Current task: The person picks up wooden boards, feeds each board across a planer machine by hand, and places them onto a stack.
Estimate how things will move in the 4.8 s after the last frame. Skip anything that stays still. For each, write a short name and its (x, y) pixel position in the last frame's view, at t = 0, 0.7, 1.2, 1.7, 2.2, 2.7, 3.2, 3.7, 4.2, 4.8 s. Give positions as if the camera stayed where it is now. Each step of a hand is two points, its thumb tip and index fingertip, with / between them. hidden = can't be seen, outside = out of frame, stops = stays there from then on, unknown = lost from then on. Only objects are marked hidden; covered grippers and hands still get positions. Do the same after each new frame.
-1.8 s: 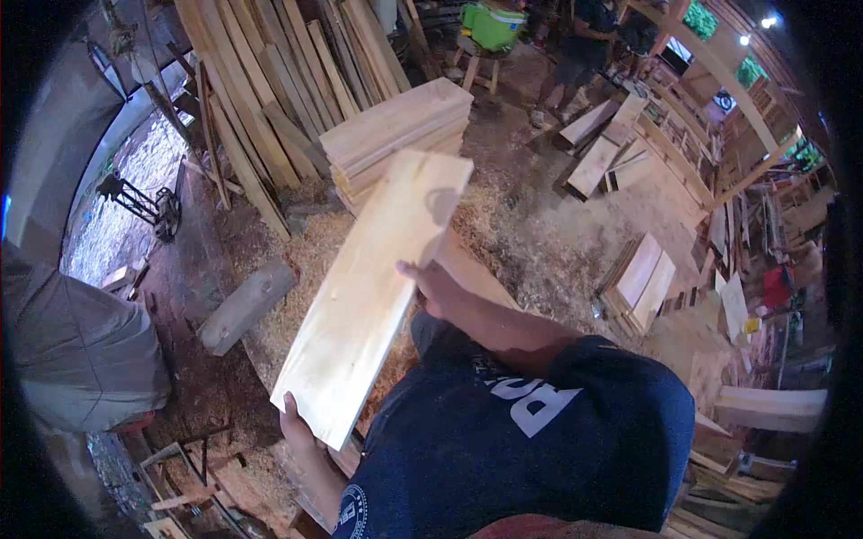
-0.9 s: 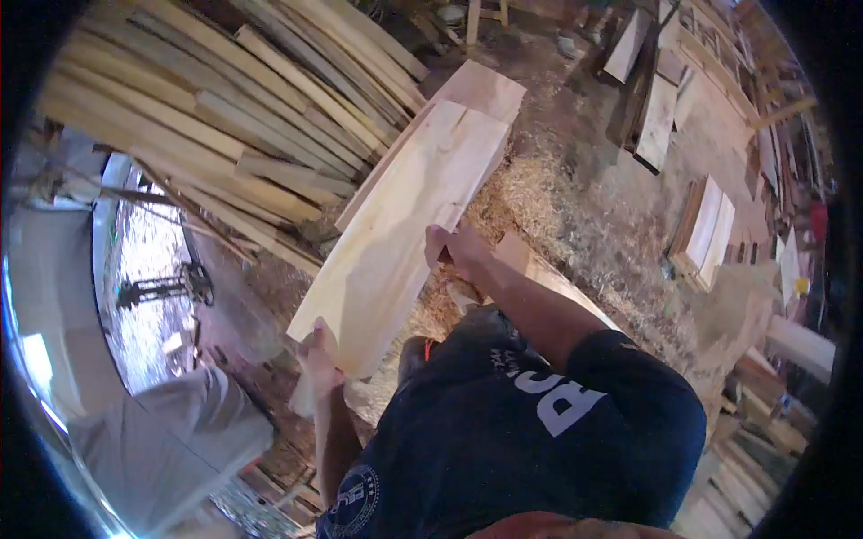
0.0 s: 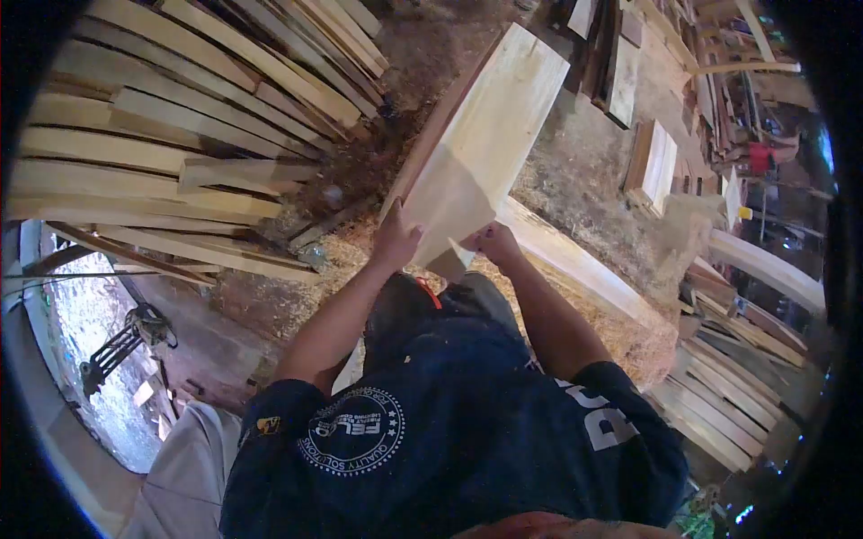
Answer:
pale yellow wooden board: (485, 146) (476, 149) (478, 142) (473, 145) (465, 126) (468, 110) stops
left hand: (419, 230)/(392, 200) (402, 248)/(385, 220) (405, 236)/(397, 211) (406, 241)/(392, 208) (454, 241)/(453, 182) (452, 237)/(451, 174) (541, 134)/(516, 92) (662, 71)/(658, 60) (660, 137)/(654, 136) (675, 154)/(668, 149)
right hand: (475, 235)/(473, 229) (469, 252)/(468, 247) (464, 245)/(457, 242) (459, 257)/(464, 251) (535, 289)/(536, 284) (575, 311)/(576, 315) (610, 227)/(609, 236) (661, 181)/(658, 187) (659, 200)/(652, 205) (675, 208)/(668, 211)

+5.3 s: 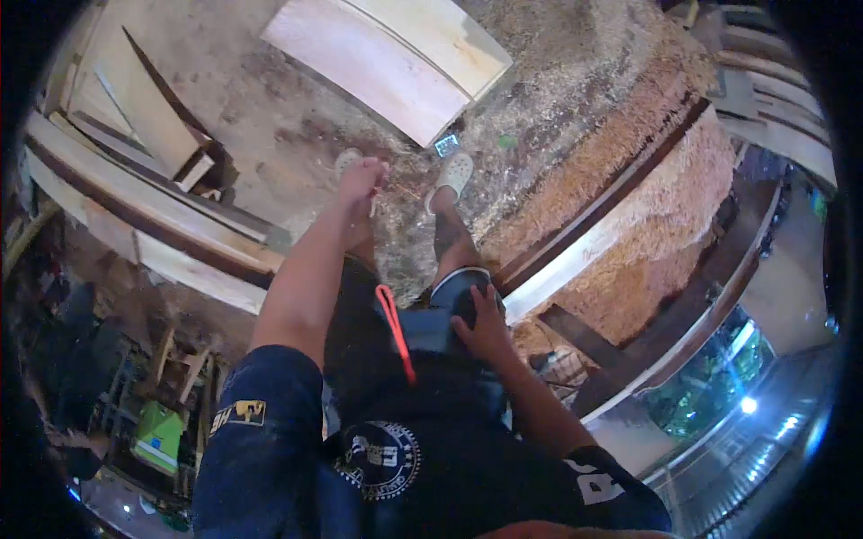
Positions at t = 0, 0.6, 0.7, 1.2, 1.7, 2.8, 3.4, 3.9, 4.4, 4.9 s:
pinkish pale wooden board: (367, 65) (390, 85) (391, 80) (418, 131) (475, 378) (543, 413) (616, 433) (605, 408) (583, 399) (617, 396)
left hand: (386, 167)/(383, 176) (395, 97)/(396, 112) (399, 97)/(398, 114) (402, 140)/(400, 152) (387, 245)/(385, 269) (556, 355)/(544, 349) (640, 400)/(632, 391) (628, 401)/(625, 399) (603, 403)/(601, 399) (633, 389)/(631, 379)
right hand: (454, 320)/(477, 286) (509, 269)/(523, 240) (511, 267)/(524, 237) (476, 232)/(475, 192) (478, 413)/(497, 396) (548, 492)/(539, 484) (575, 479)/(571, 472) (550, 443)/(544, 435) (536, 431)/(522, 434) (578, 423)/(574, 426)

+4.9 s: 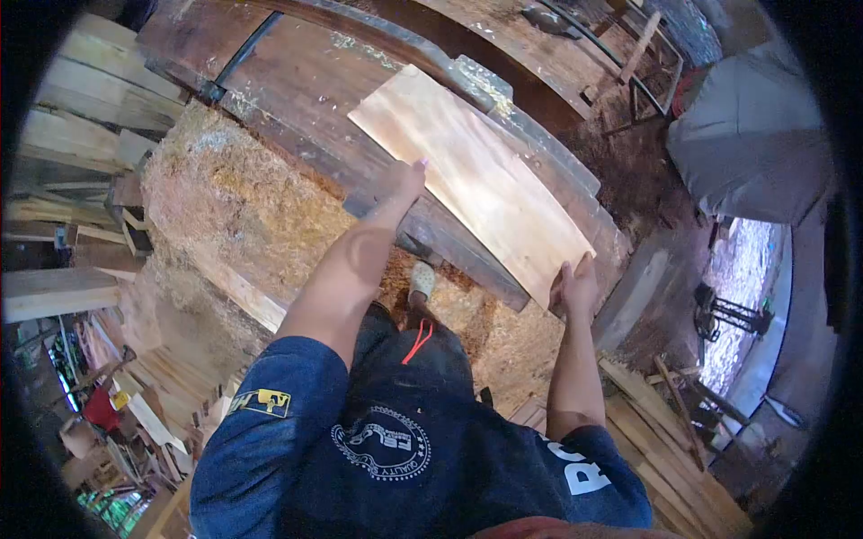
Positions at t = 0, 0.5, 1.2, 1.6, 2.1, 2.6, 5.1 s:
pinkish pale wooden board: (475, 178) (435, 131) (392, 99) (344, 75) (318, 62) (311, 58) hidden
left hand: (426, 158)/(406, 175) (375, 116)/(355, 129) (379, 84)/(368, 72) (326, 57)/(319, 50) (310, 51)/(305, 46) (301, 47)/(297, 41) unknown
right hand: (568, 263)/(588, 255) (535, 192)/(547, 187) (467, 158)/(472, 141) (400, 116)/(404, 97) (378, 101)/(381, 82) (365, 94)/(369, 75) unknown

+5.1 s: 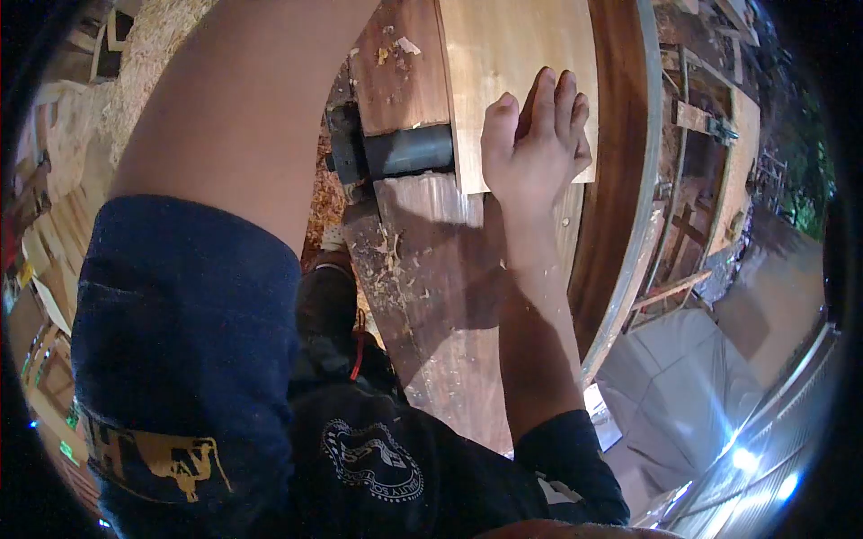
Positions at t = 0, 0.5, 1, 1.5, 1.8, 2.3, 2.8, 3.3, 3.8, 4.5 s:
pinkish pale wooden board: hidden hidden outside outside outside (514, 67) (435, 416) (510, 508) (474, 417) (511, 370)

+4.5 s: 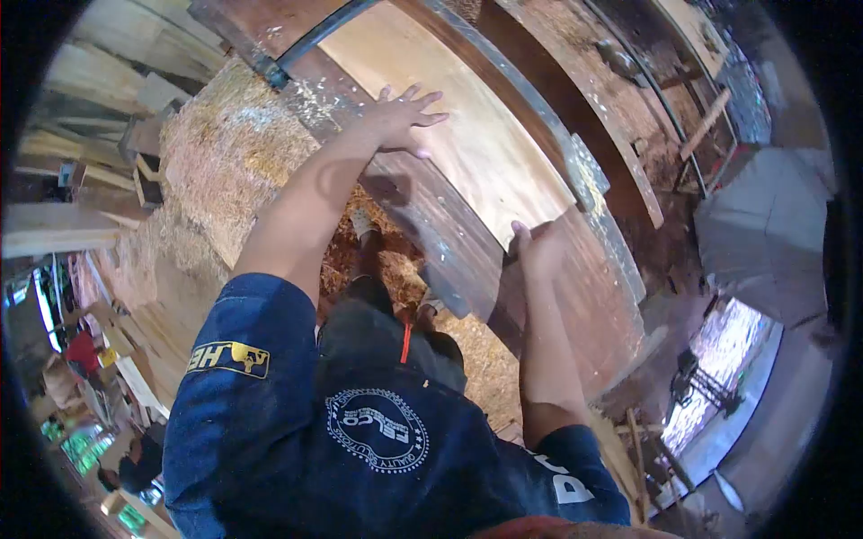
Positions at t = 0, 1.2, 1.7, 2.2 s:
pinkish pale wooden board: (452, 121) (420, 89) (409, 71) (395, 54)
left hand: (424, 149)/(445, 115) (420, 76)/(418, 63) (400, 60)/(403, 50) (385, 43)/(385, 34)
right hand: (518, 222)/(540, 228) (474, 180)/(477, 162) (455, 158)/(460, 138) (433, 131)/(444, 111)

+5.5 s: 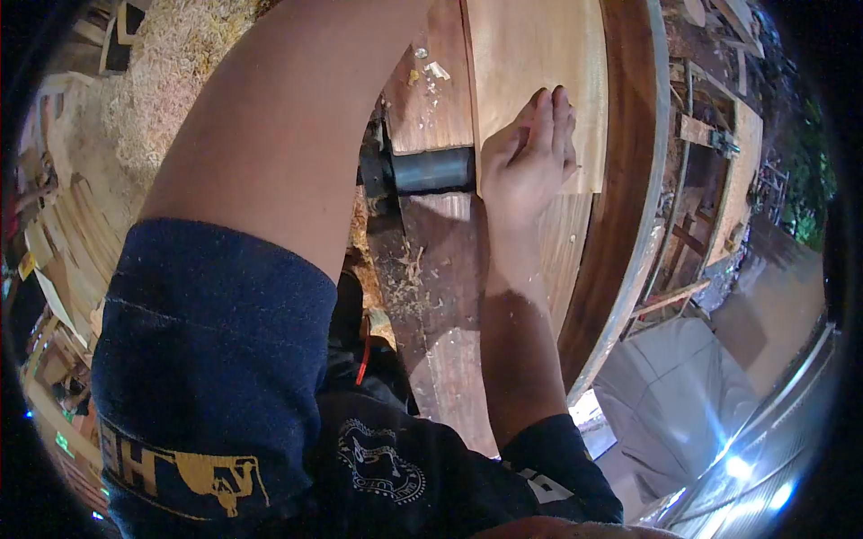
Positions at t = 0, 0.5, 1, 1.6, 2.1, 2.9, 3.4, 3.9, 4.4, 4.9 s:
pinkish pale wooden board: hidden hidden hidden outside (576, 38) (468, 449) (458, 472) (456, 436) (470, 436) (481, 405)

